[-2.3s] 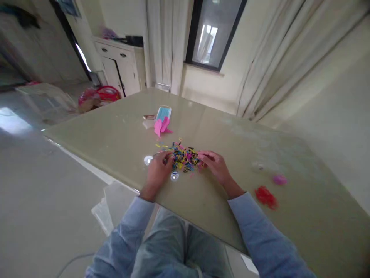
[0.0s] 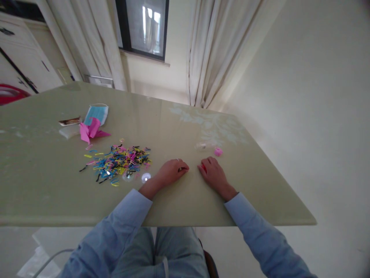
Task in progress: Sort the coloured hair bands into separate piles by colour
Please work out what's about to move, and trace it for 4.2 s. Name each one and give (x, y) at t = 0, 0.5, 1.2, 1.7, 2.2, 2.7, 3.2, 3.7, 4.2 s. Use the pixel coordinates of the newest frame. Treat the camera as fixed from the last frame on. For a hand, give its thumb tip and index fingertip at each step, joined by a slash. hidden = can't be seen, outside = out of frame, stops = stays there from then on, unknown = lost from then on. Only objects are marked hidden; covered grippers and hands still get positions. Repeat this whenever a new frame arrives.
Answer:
pile of red hair bands: (204, 167) (212, 166) (222, 165) (221, 170) (222, 169) (229, 171) stops
left hand: (185, 170)/(188, 171) (184, 169)/(187, 170) (194, 173)/(196, 174) (193, 174)/(196, 176) (194, 174)/(197, 175) (200, 171)/(202, 170) (198, 165)/(199, 165) (188, 169)/(191, 168) (166, 183)/(170, 181)
right hand: (199, 165)/(200, 166) (206, 160)/(208, 166) (216, 163)/(218, 166) (217, 170)/(217, 166) (224, 168)/(220, 166) (213, 175)/(210, 170) (206, 171)/(203, 171) (207, 169)/(207, 169) (201, 169)/(199, 168)

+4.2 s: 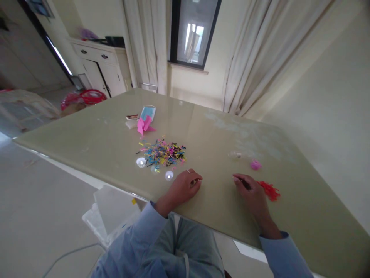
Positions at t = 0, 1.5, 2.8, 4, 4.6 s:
pink hair band: hidden (170, 151) (252, 183) (240, 180) (240, 180)
left hand: (198, 181)/(202, 181) (198, 179)/(202, 182) (200, 181)/(201, 181) (181, 164)/(180, 165) (187, 158)/(185, 163)
right hand: (235, 178)/(232, 176) (172, 150)/(172, 152) (255, 185)/(253, 187) (246, 185)/(245, 186) (247, 186)/(245, 187)

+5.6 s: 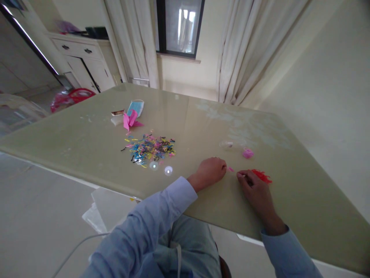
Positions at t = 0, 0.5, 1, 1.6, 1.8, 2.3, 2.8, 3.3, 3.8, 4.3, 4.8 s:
left hand: (225, 167)/(224, 171) (199, 165)/(202, 165) (195, 187)/(197, 182) (194, 183)/(196, 180) (192, 181)/(196, 180) stops
right hand: (238, 175)/(237, 176) (240, 173)/(239, 174) (187, 158)/(183, 155) (174, 154)/(174, 156) (174, 153)/(174, 155) (175, 152)/(176, 154) (178, 149)/(178, 150) (176, 150)/(176, 152) (173, 151)/(170, 148) (173, 153)/(171, 156) (171, 156)/(170, 158)

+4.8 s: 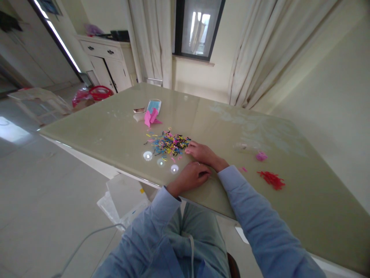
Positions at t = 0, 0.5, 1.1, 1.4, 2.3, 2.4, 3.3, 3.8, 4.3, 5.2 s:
pink hair band: (190, 145) (190, 145) (207, 148) (241, 161) (240, 169) hidden hidden hidden hidden hidden
pink hair band: hidden hidden hidden hidden hidden hidden (173, 158) (173, 158) (175, 152) (238, 166)
left hand: (208, 175)/(211, 175) (208, 175)/(212, 175) (206, 175)/(211, 176) (207, 176)/(210, 176) (206, 175)/(209, 176) (206, 175)/(209, 176) (174, 159)/(174, 157) (171, 158)/(173, 161) (176, 152)/(176, 157) (236, 166)/(236, 168)
right hand: (188, 153)/(186, 155) (187, 145)/(188, 149) (211, 145)/(209, 150) (241, 159)/(240, 163) (240, 168)/(241, 165) (239, 169)/(239, 168) (235, 184)/(234, 183) (235, 185)/(233, 182) (235, 185)/(233, 183) (235, 185)/(232, 185)

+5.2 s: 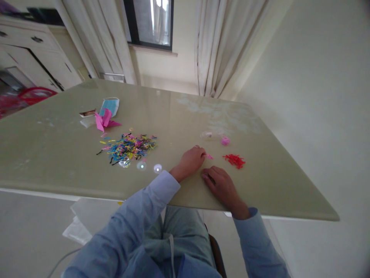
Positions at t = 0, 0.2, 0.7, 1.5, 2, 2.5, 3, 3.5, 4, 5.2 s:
pink hair band: hidden hidden hidden (147, 159) (149, 152) (190, 158) (210, 157) hidden hidden hidden
left hand: (204, 155)/(204, 157) (206, 156)/(206, 158) (179, 168)/(181, 169) (168, 186)/(157, 193) (167, 184)/(158, 191) (167, 181)/(163, 189) (167, 181)/(163, 189) (158, 172)/(157, 178) (130, 160)/(130, 160) (130, 155)/(130, 158)
right hand: (203, 175)/(201, 175) (204, 175)/(202, 176) (204, 173)/(202, 173) (146, 160)/(146, 162) (149, 152)/(151, 155) (189, 157)/(191, 161) (210, 158)/(209, 159) (214, 166)/(213, 165) (212, 171)/(212, 169) (212, 171)/(212, 169)

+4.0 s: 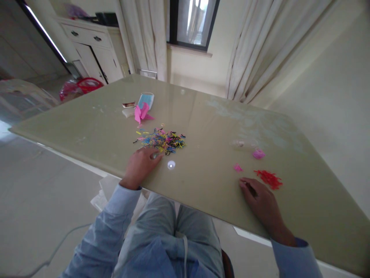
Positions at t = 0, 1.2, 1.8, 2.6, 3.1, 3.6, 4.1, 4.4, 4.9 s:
pink hair band: hidden (163, 147) (156, 144) (203, 151) (241, 167) (238, 168) hidden hidden hidden
left hand: (160, 154)/(159, 154) (161, 150)/(160, 152) (157, 144)/(158, 148) (202, 152)/(200, 157) (241, 168)/(238, 170) (224, 166)/(225, 167) (203, 174)/(207, 175) stops
right hand: (241, 184)/(240, 181) (241, 184)/(239, 181) (241, 184)/(239, 182) (242, 184)/(239, 182) (242, 185)/(238, 183) (242, 185)/(238, 183) (223, 160)/(219, 158) (193, 137)/(189, 135) (185, 133)/(184, 136)

